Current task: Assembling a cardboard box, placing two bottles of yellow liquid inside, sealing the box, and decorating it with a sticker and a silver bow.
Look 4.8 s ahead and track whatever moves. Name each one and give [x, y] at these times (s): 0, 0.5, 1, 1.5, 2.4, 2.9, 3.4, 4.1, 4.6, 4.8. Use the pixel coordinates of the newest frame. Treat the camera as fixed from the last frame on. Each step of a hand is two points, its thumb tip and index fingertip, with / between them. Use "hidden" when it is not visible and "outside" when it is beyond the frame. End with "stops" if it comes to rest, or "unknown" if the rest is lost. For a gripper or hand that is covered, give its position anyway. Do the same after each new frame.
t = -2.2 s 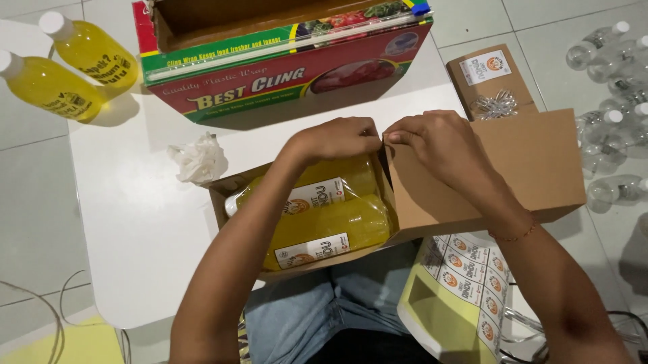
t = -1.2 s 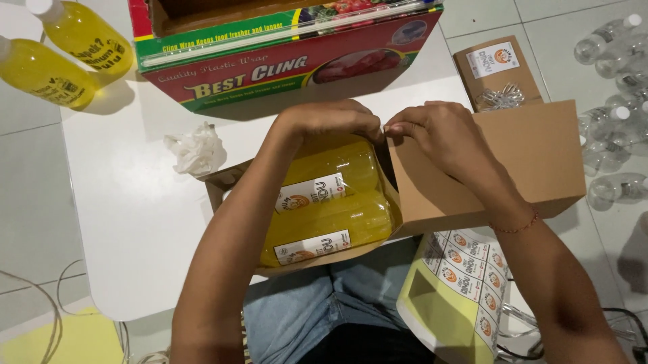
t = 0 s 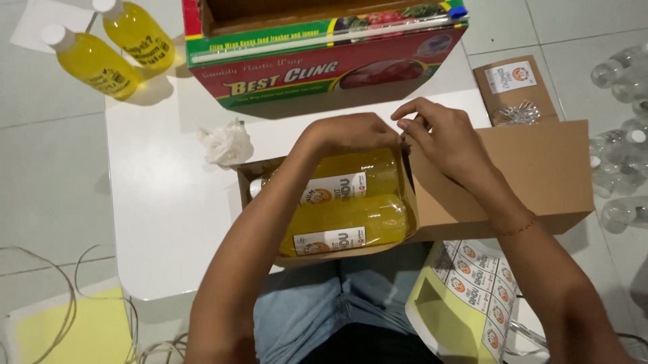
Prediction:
open cardboard tray with two yellow bottles: [326, 205] [324, 207] [323, 205] [320, 204] [297, 208] [307, 215] [316, 203] [310, 200] [307, 177] [306, 179]
brown cardboard box sleeve: [500, 178] [502, 182] [502, 182] [499, 179] [475, 179] [479, 185] [479, 171] [469, 165] [465, 139] [466, 140]
left hand: [402, 137]/[396, 152] [398, 143]/[399, 152] [399, 145]/[404, 144] [397, 146]/[400, 144] [339, 147]/[343, 127] [241, 215]/[208, 173] [252, 213]/[220, 172] [361, 184]/[352, 136] [358, 158]/[353, 116] [356, 159]/[354, 119]
right hand: [405, 125]/[398, 118] [431, 129]/[426, 115] [608, 192]/[619, 169] [573, 190]/[587, 167] [556, 194]/[559, 173] [555, 184]/[551, 165] [551, 164]/[552, 152] [407, 226]/[392, 179] [364, 218]/[384, 151] [362, 211]/[384, 149]

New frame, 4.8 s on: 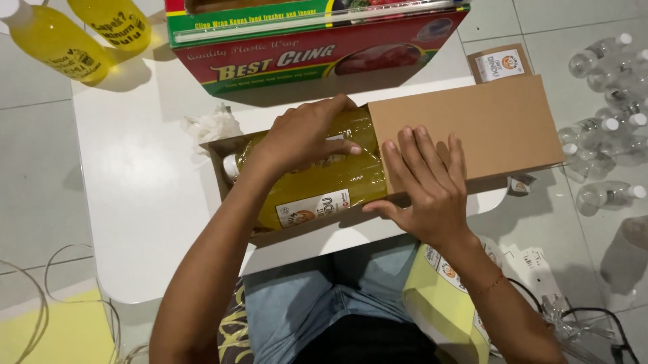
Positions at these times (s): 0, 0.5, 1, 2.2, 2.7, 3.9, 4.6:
open cardboard tray with two yellow bottles: [300, 174] [298, 172] [298, 170] [298, 175] [305, 168] [314, 187] [313, 188]
brown cardboard box sleeve: [466, 135] [469, 141] [467, 139] [464, 145] [474, 152] [446, 167] [447, 171]
left hand: [354, 153]/[351, 113] [354, 156]/[356, 118] [354, 155]/[359, 112] [355, 162]/[355, 116] [225, 150]/[217, 108] [208, 180]/[216, 140] [191, 189]/[204, 142]
right hand: [360, 207]/[384, 143] [355, 204]/[369, 158] [375, 210]/[366, 144] [388, 215]/[359, 119] [524, 149]/[541, 90] [541, 171]/[509, 155] [612, 151]/[526, 114]

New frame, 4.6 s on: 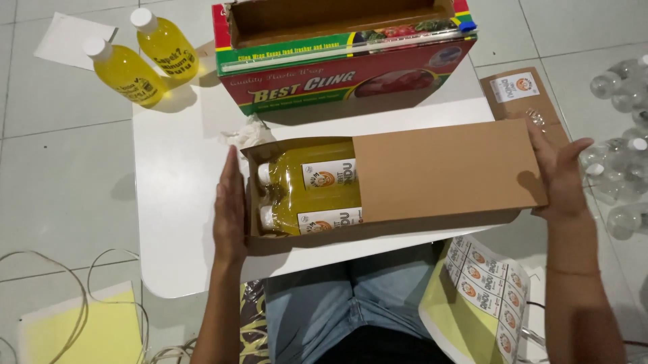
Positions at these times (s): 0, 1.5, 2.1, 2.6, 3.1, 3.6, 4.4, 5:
open cardboard tray with two yellow bottles: [326, 188] [342, 186] hidden hidden hidden hidden hidden hidden
brown cardboard box sleeve: [449, 172] [371, 180] [358, 182] [358, 182] [352, 185] [359, 195] [357, 198] [351, 194]
left hand: [224, 187]/[234, 150] [241, 183]/[252, 150] [246, 181]/[261, 150] [252, 182]/[259, 152] [256, 190]/[257, 160] [275, 195]/[259, 168] [283, 236]/[276, 214] [279, 238]/[268, 212]
right hand: [591, 143]/[520, 118] [493, 138]/[443, 117] [475, 142]/[424, 128] [490, 137]/[433, 114] [473, 148]/[423, 124] [464, 150]/[436, 134] [435, 213]/[433, 196] [429, 215]/[427, 191]

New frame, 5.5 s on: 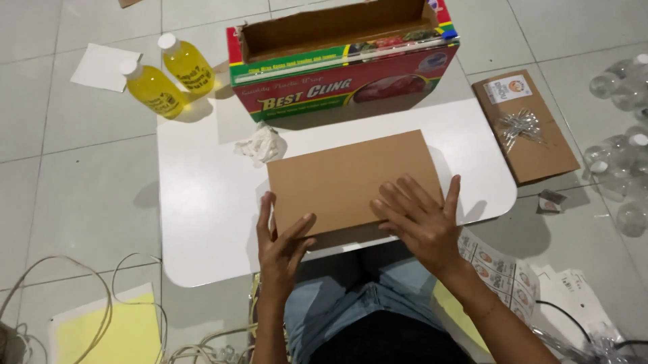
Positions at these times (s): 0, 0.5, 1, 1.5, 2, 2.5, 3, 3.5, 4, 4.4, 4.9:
brown cardboard box sleeve: [353, 186] [348, 190] [348, 190] [348, 190] [348, 190] [365, 201] [357, 201] [353, 199] [342, 191] [347, 187] [348, 180]
small white table: [326, 155] [326, 155] [327, 163] [320, 169] [311, 159] stops
left hand: [317, 240]/[311, 219] [295, 245]/[291, 223] [172, 257]/[162, 262] [172, 267]/[159, 275] [321, 212]/[305, 185] [331, 179]/[317, 158] [317, 167]/[305, 169] [310, 160]/[306, 166] [303, 153]/[302, 163] [300, 149]/[298, 157] [340, 233]/[325, 181]
right hand: [379, 225]/[373, 203] [400, 209]/[393, 202] [492, 184]/[504, 183] [495, 187]/[505, 186] [366, 187]/[375, 138] [356, 160]/[371, 162] [360, 147]/[369, 159] [371, 143]/[371, 147] [376, 183]/[368, 148] [357, 231]/[339, 185] [381, 213]/[358, 170]

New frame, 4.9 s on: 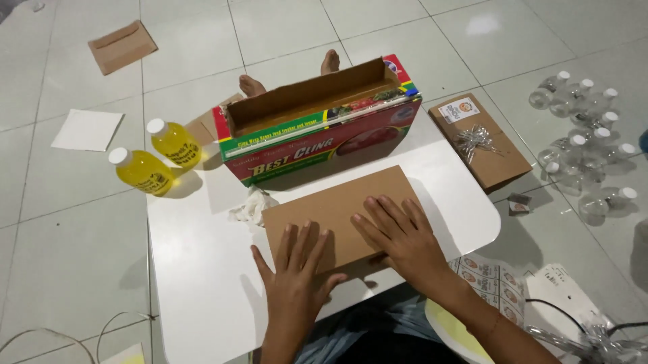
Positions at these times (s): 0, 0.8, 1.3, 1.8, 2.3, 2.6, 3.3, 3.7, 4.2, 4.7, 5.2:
yellow-backed sticker sheet: [478, 303] [478, 303] [478, 303] [484, 335] [441, 273] [409, 239] [387, 225] [378, 223] [388, 223] [406, 235] [442, 306]
white Obat Rindu logo sticker: hidden hidden hidden hidden hidden [337, 206] [339, 199] [344, 206] [359, 212] [431, 217] [425, 264]
left hand: [344, 277]/[325, 230] [298, 259]/[271, 227] [293, 305]/[277, 282] [315, 319]/[315, 304] [322, 340]/[305, 269] [294, 278]/[258, 251] [307, 221]/[295, 188] [309, 216]/[298, 191] [323, 222]/[322, 190] [354, 229]/[355, 210] [418, 263]/[423, 237]
right hand: [380, 252]/[356, 216] [413, 207]/[414, 180] [472, 284]/[461, 275] [470, 302]/[461, 299] [395, 247]/[389, 230] [304, 224]/[297, 210] [328, 210]/[313, 200] [328, 212]/[320, 210] [343, 218]/[340, 222] [441, 228]/[436, 232] [431, 226]/[415, 211]

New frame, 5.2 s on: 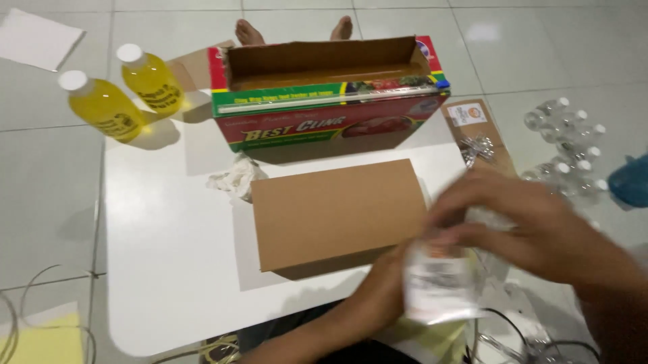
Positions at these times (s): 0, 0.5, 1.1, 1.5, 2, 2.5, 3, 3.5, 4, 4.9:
white Obat Rindu logo sticker: [441, 278] [303, 216] [294, 217] [294, 220] [294, 219] [294, 220] [293, 220] [294, 220] [292, 220] [298, 207]
left hand: [422, 272]/[433, 247] [277, 267]/[266, 255] [258, 245]/[254, 222] [286, 246]/[259, 214] [291, 248]/[262, 215] [292, 249]/[251, 215] [292, 250]/[251, 216] [291, 250]/[251, 216] [302, 258]/[292, 228] [299, 263]/[296, 238]
right hand: [456, 240]/[442, 222] [303, 204]/[280, 188] [298, 207]/[272, 192] [296, 208]/[271, 193] [282, 204]/[271, 193] [277, 195]/[270, 188] [277, 192]/[265, 180] [277, 192]/[263, 181] [275, 188]/[267, 162] [297, 230]/[289, 182]

